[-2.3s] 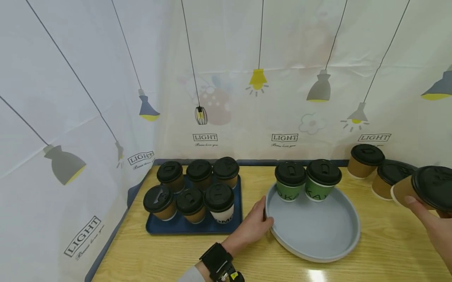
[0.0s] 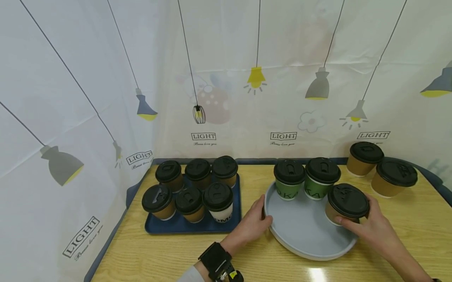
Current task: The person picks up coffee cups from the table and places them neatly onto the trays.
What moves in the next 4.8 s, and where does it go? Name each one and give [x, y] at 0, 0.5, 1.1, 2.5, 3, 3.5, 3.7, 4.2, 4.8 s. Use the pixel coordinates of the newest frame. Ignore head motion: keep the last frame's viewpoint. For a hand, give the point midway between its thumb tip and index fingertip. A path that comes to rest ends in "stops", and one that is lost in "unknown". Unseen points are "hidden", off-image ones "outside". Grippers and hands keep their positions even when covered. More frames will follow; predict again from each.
brown coffee cup with black lid: [345, 205] [325, 184] stops
brown coffee cup with black lid: [392, 177] [392, 177] [392, 177] [392, 177] [393, 176] [393, 177] [396, 179] [406, 185] [394, 189]
right hand: [346, 200] [356, 199] [393, 187] [403, 170] [396, 170] [391, 171] [394, 173] [406, 178] [389, 182]

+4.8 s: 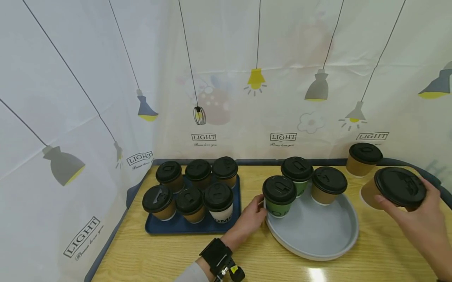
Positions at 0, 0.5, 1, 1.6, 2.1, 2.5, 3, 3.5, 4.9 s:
brown coffee cup with black lid: [393, 190] [375, 200] [354, 208] [345, 213] [345, 215] [346, 215] [330, 196] stops
right hand: [388, 182] [370, 192] [354, 201] [344, 206] [344, 206] [352, 202] [380, 191] [385, 186] [380, 159]

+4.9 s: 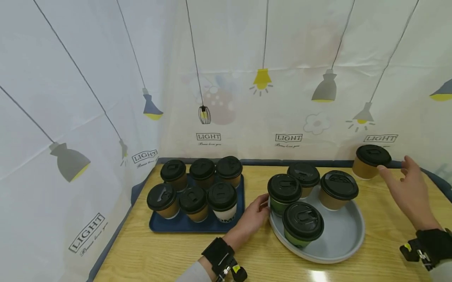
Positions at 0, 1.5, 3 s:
brown coffee cup with black lid: [370, 161] [381, 162] [373, 208]
right hand: [388, 162] [382, 156] [373, 201]

